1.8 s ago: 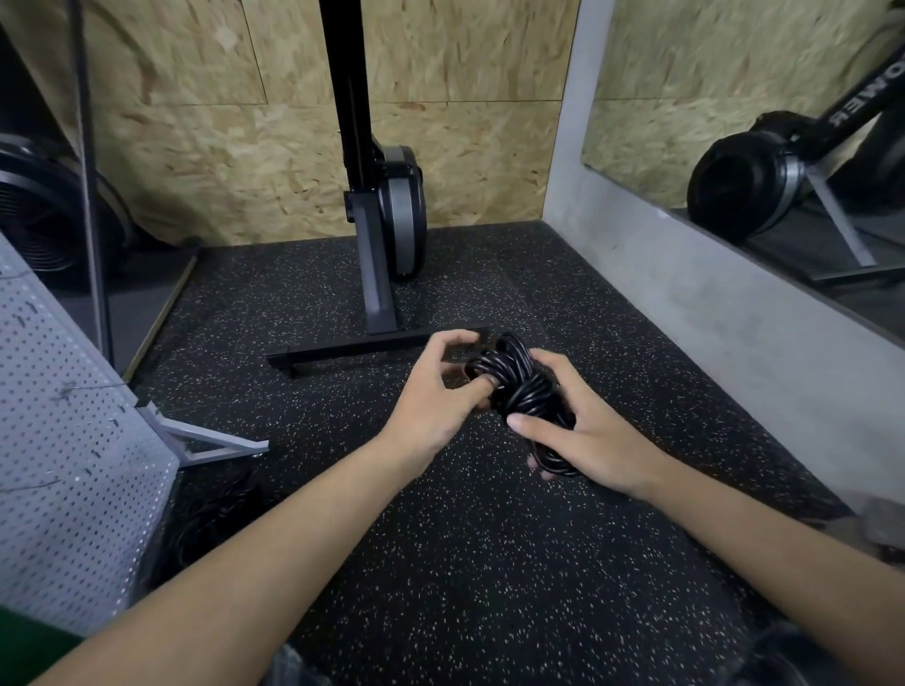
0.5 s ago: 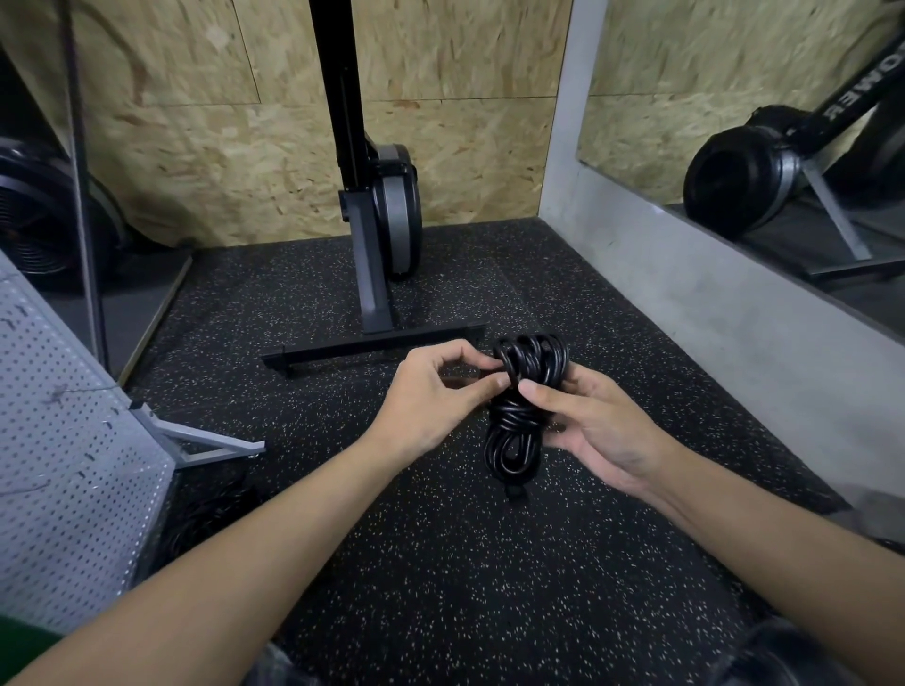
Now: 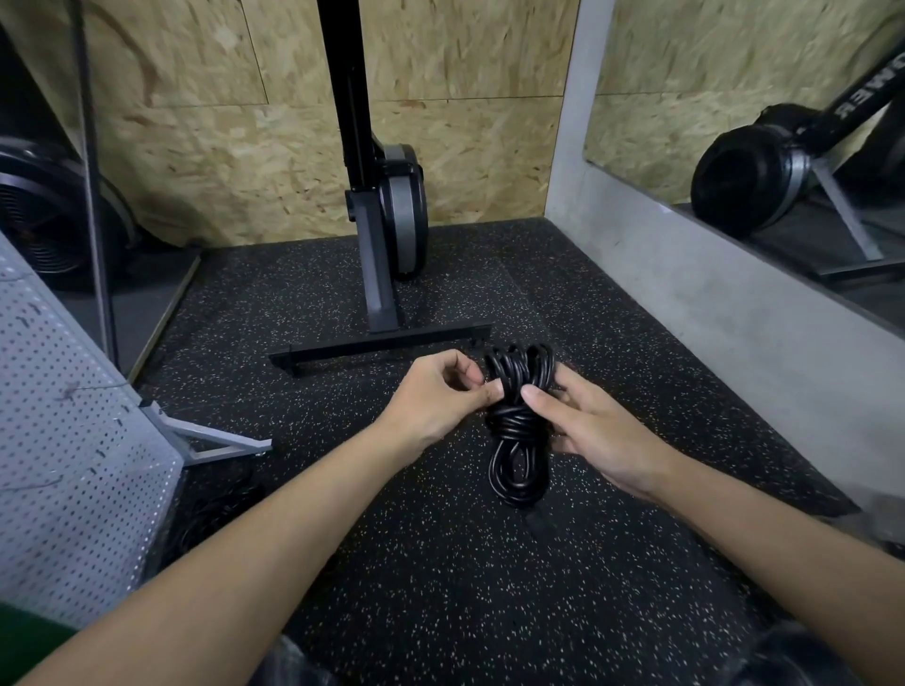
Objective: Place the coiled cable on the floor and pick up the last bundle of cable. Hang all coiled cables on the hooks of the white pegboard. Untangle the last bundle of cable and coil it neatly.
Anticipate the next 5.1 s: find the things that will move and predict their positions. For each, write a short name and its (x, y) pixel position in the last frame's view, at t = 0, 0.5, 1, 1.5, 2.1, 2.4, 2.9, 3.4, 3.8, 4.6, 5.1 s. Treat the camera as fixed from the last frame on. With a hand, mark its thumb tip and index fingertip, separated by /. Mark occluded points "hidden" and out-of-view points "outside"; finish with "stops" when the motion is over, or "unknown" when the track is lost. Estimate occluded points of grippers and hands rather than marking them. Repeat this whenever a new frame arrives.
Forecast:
small coiled black cable: (519, 419) (510, 432) (520, 440) (529, 437) (495, 448) (455, 451) (358, 432) (314, 483) (290, 495) (189, 449) (181, 407)
left hand: (502, 390)/(479, 391) (501, 398)/(496, 398) (491, 415)/(479, 422) (500, 420)/(489, 408) (458, 459)/(497, 385) (441, 448)/(440, 417) (338, 426)/(326, 400) (257, 473)/(251, 455) (229, 501)/(231, 482) (196, 441)/(183, 448) (139, 393)/(131, 382)
right hand: (525, 388)/(505, 370) (515, 416)/(505, 409) (513, 432)/(522, 421) (531, 428)/(544, 393) (503, 435)/(497, 413) (465, 430)/(447, 408) (370, 484)/(377, 419) (299, 502)/(331, 499) (271, 516)/(308, 521) (173, 497)/(214, 454) (166, 431)/(193, 402)

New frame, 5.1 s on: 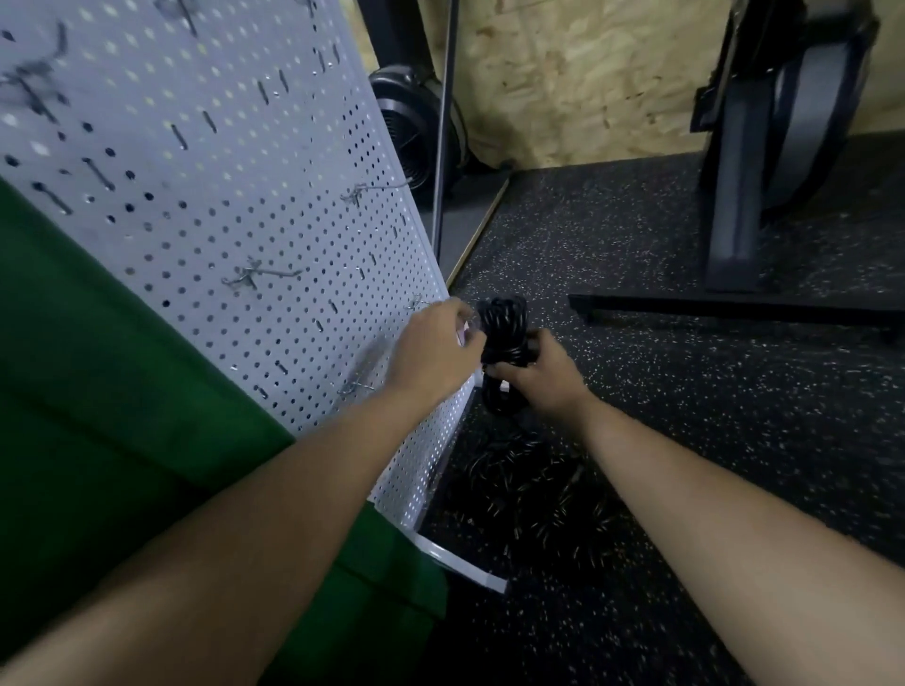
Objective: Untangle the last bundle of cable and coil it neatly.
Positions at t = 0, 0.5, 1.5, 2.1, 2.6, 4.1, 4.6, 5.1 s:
small coiled black cable: (505, 348) (473, 316) (449, 326) stops
black cable coil with protruding loop: hidden hidden hidden hidden hidden (446, 383) (410, 389) (390, 386)
left hand: (477, 327)/(469, 312) (434, 331)/(425, 289) (439, 338)/(427, 284) (510, 349)/(508, 313) (517, 461)/(481, 440) (376, 427)/(363, 363) (377, 405)/(351, 361) (395, 399)/(347, 351)
right hand: (488, 370)/(514, 344) (457, 340)/(490, 304) (432, 356)/(465, 322) (537, 392)/(541, 346) (567, 405)/(549, 380) (429, 440)/(447, 392) (391, 427)/(405, 394) (376, 415)/(379, 397)

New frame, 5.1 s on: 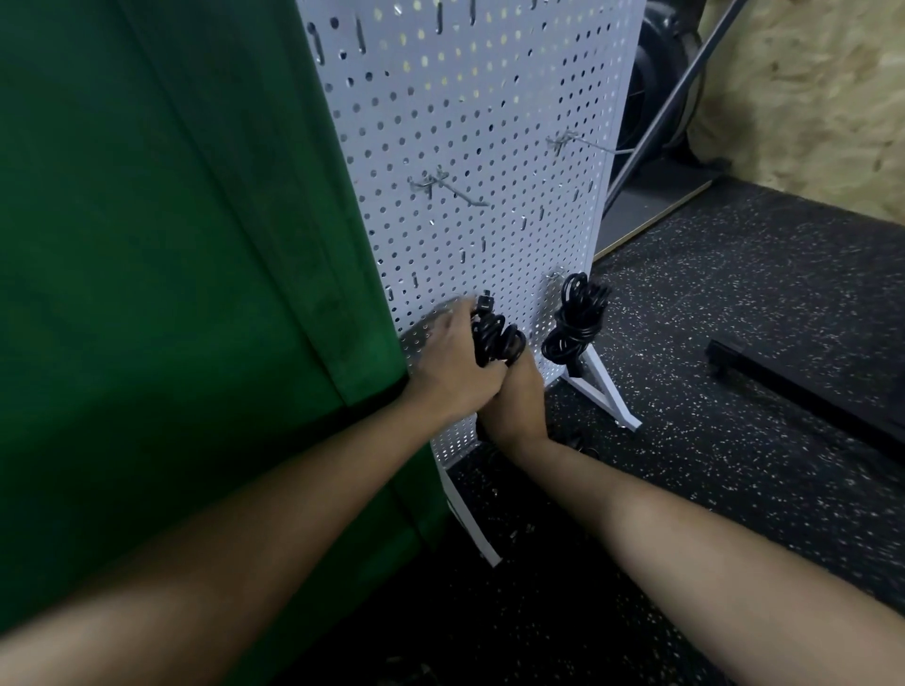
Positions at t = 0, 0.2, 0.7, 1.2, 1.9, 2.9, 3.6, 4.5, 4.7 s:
black cable coil with protruding loop: (495, 344) (497, 350) (505, 357) (490, 364) stops
long slim black cable coil: hidden hidden hidden hidden hidden (689, 176) (607, 175) (616, 197) (616, 197)
left hand: (498, 362)/(477, 294) (494, 375)/(477, 297) (503, 382)/(507, 304) (550, 475)/(578, 439) (560, 486)/(561, 477) (588, 193)/(613, 99) (583, 184)/(586, 123) (603, 465)/(612, 456) (609, 565)/(585, 540)
right hand: (473, 365)/(482, 349) (475, 361)/(480, 347) (501, 422)/(533, 366) (618, 519)/(610, 458) (630, 503)/(611, 451) (657, 205)/(676, 179) (574, 208)/(588, 189) (648, 498)/(640, 459) (653, 540)/(631, 496)

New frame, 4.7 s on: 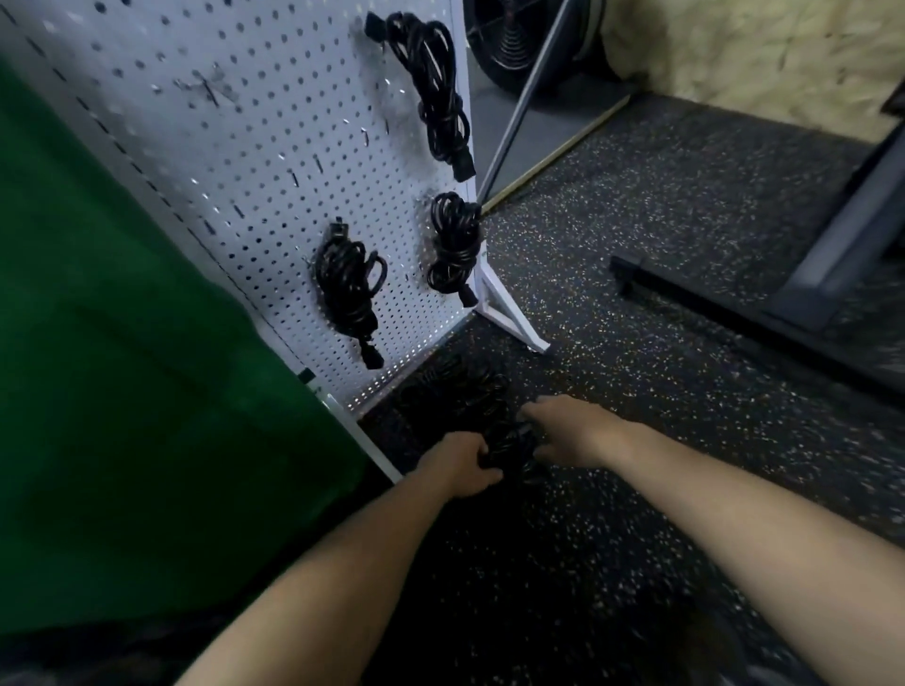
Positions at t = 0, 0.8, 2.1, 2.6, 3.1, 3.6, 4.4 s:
thick black cable coil: hidden (505, 434) (288, 69) (260, 126) (263, 134) (259, 148) (255, 146)
left hand: (501, 477)/(484, 459) (496, 436)/(496, 415) (190, 132)/(170, 32) (150, 6)/(198, 39) (250, 102)/(199, 41) (280, 186)/(204, 52) (457, 409)/(447, 358)
right hand: (535, 447)/(519, 411) (527, 470)/(507, 399) (183, 94)/outside (214, 176)/(263, 68) (241, 195)/(276, 85) (299, 228)/(296, 134) (488, 401)/(475, 337)

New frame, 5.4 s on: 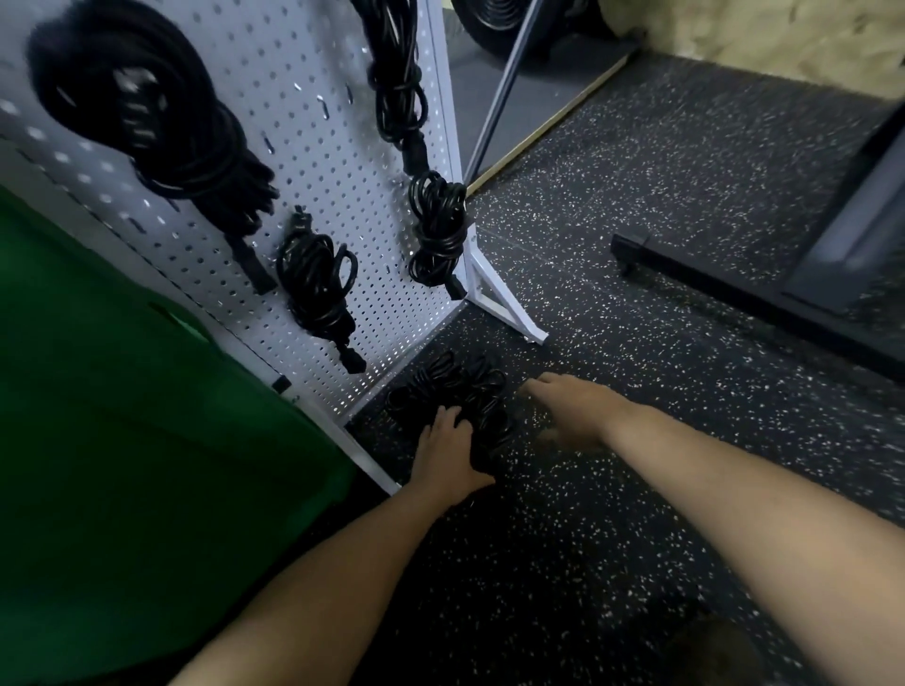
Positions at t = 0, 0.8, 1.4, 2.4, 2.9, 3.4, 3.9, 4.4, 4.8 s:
black cable coil with wrapped middle: hidden (507, 210) outside outside outside outside outside outside outside
left hand: (495, 479)/(472, 439) (458, 238)/(526, 93) outside outside outside outside outside (477, 314)/(498, 274) (468, 406)/(442, 356)
right hand: (542, 435)/(521, 389) (503, 311)/(484, 175) (471, 22)/outside outside outside outside outside (532, 353)/(525, 310) (515, 398)/(504, 351)

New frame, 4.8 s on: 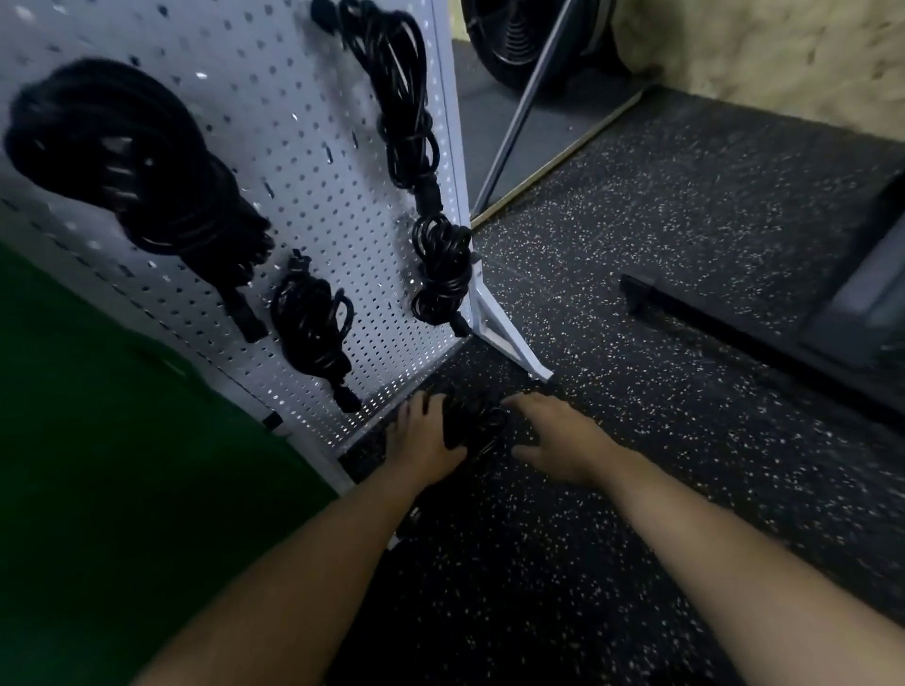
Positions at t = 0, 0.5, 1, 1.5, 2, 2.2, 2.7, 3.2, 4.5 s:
black cable coil with protruding plug: (467, 421) (459, 428) (476, 386) (541, 74) hidden hidden outside hidden outside
left hand: (466, 450)/(441, 394) (458, 445)/(419, 418) (508, 368)/(486, 372) unknown
right hand: (515, 447)/(505, 395) (510, 451)/(504, 408) (486, 442)/(490, 389) (464, 60)/(529, 34) unknown

